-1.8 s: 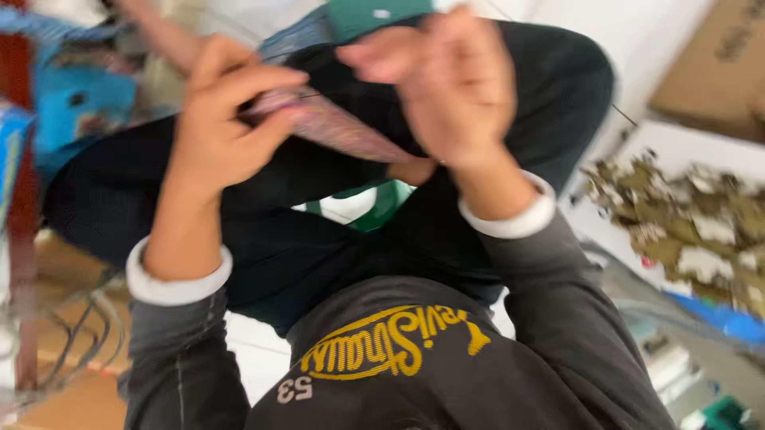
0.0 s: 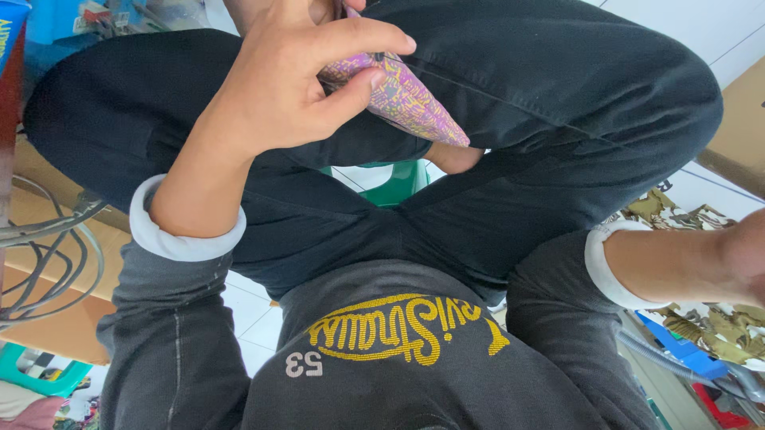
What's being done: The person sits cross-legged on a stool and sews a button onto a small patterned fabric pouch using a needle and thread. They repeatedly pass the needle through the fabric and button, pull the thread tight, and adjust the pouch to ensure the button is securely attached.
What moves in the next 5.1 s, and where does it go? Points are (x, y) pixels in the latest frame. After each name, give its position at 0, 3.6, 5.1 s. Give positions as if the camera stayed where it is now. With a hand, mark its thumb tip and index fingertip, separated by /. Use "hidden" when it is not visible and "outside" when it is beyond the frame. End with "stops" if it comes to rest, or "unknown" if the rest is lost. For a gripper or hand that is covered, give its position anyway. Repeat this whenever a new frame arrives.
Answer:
purple and yellow patterned fabric pouch: (397, 93) (398, 113) (393, 107)
small black button: (378, 55) (374, 86) (393, 86)
left hand: (365, 80)/(390, 57) (360, 95)/(384, 84) (379, 101)/(390, 79)

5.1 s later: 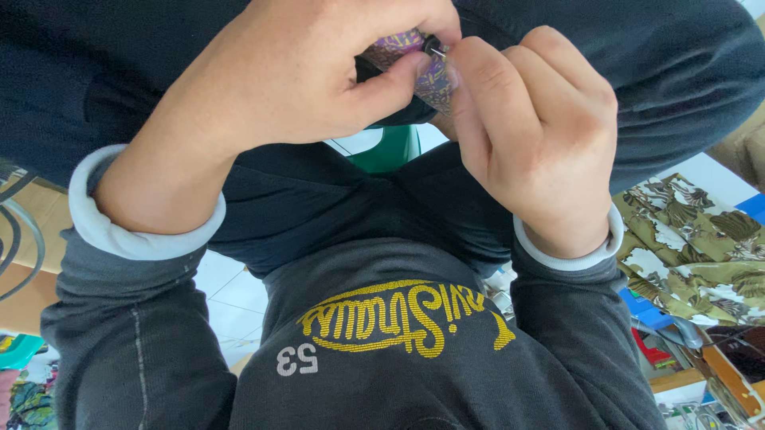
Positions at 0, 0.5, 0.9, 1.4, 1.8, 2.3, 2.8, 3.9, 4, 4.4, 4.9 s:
purple and yellow patterned fabric pouch: (428, 74) (430, 53) (437, 49) (457, 42) (462, 57) (531, 129) (516, 141) (526, 132) (529, 131) (535, 151) (525, 179)
sewing needle with black thread: (440, 54) (452, 38) (471, 28) (501, 54) (524, 75) hidden hidden hidden (533, 139) (527, 151) hidden
small black button: (432, 45) (447, 31) (468, 23) (490, 23) (521, 66) hidden hidden hidden hidden hidden hidden
left hand: (410, 65)/(429, 36) (397, 52)/(392, 20) (398, 53)/(388, 4) (438, 70)/(408, 41) (457, 109)/(416, 80) (511, 201)/(499, 173) (524, 217)/(513, 191) (513, 197)/(510, 180) (513, 195)/(515, 178) (532, 201)/(559, 97) (539, 225)/(543, 132)
right hand: (477, 78)/(469, 57) (490, 59)/(482, 39) (504, 46)/(499, 34) (513, 42)/(520, 38) (533, 59)/(554, 63) (584, 121)/(598, 128) (571, 136)/(582, 138) (567, 115)/(574, 114) (577, 114)/(582, 110) (560, 110)/(566, 112) (529, 125)/(541, 119)

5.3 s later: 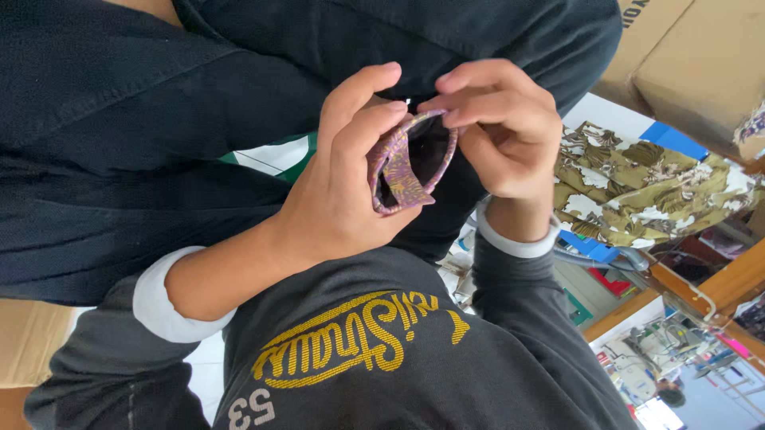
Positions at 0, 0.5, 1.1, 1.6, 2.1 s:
purple and yellow patterned fabric pouch: (412, 161) (406, 167) (398, 191) (402, 204) (403, 284)
sewing needle with black thread: hidden hidden hidden (526, 182) (652, 206)
left hand: (430, 197)/(395, 113) (411, 190)/(405, 124) (404, 215)/(391, 123) (405, 223)/(382, 155) (387, 275)/(393, 260)
right hand: (460, 122)/(453, 116) (442, 160)/(430, 148) (435, 196)/(423, 186) (544, 165)/(535, 182) (686, 230)/(623, 241)

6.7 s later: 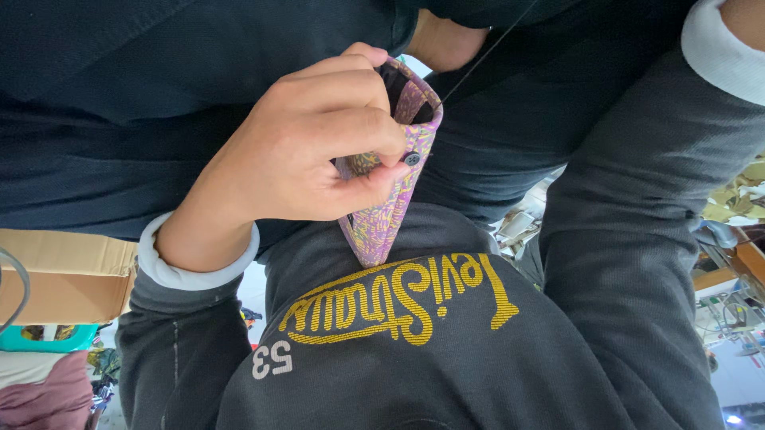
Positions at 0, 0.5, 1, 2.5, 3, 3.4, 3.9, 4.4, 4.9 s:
purple and yellow patterned fabric pouch: (388, 173) (391, 176) (378, 165) (363, 173) (381, 177) (396, 181) (392, 182) (384, 185) (377, 190)
small black button: (411, 159) (415, 162) (406, 166) (391, 161) (384, 184) (397, 191) (390, 197) (376, 192) (371, 194)
left hand: (401, 172)/(385, 162) (402, 171)/(371, 161) (388, 174)/(346, 153) (378, 169)/(333, 106) (405, 209)/(357, 157) (410, 222)/(363, 180) (405, 217)/(367, 188) (392, 211)/(358, 187) (387, 216)/(355, 184)

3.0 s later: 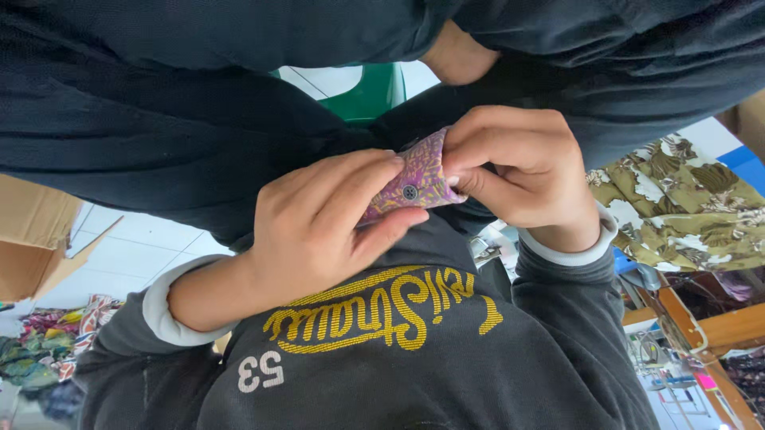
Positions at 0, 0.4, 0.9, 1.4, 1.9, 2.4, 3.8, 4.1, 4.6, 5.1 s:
purple and yellow patterned fabric pouch: (404, 185) (413, 191) (408, 192) (400, 193) (394, 197) (398, 198) (389, 200) (387, 203) (379, 208) (385, 199)
small black button: (410, 192) (418, 201) (409, 205) (394, 199) (390, 200) (394, 205) hidden hidden hidden (385, 218)
left hand: (423, 218)/(392, 164) (424, 231)/(389, 186) (418, 226)/(389, 193) (406, 218)/(378, 191) (401, 222)/(378, 189) (406, 226)/(383, 199) (381, 219)/(384, 197) (372, 218)/(375, 197) (362, 219)/(361, 197) (389, 231)/(378, 206)
right hand: (444, 173)/(448, 164) (450, 181)/(454, 174) (439, 191)/(440, 184) (427, 192)/(432, 184) (424, 196)/(433, 190) (425, 197)/(438, 196) (421, 213)/(475, 200) (415, 213)/(471, 205) (399, 217)/(460, 210) (414, 217)/(461, 208)

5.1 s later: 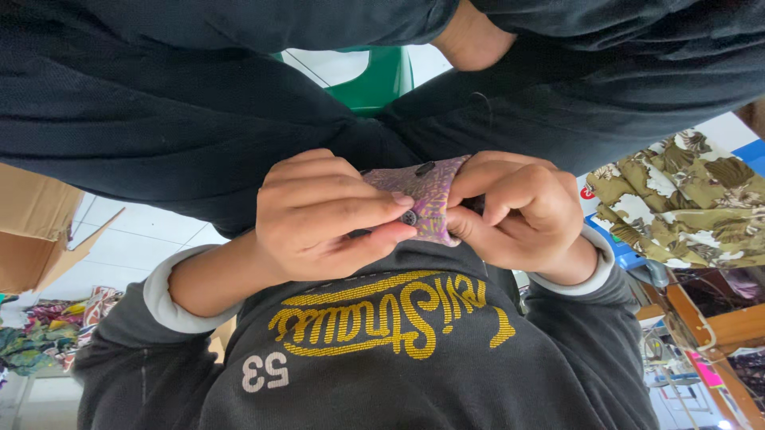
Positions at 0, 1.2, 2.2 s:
purple and yellow patterned fabric pouch: (409, 197) (421, 180) (425, 165)
small black button: (409, 217) (433, 190) hidden
left hand: (412, 231)/(402, 205) (422, 216)/(406, 191) (432, 196)/(415, 183)
right hand: (439, 217)/(493, 208) (466, 183)/(513, 155) (441, 173)/(445, 161)

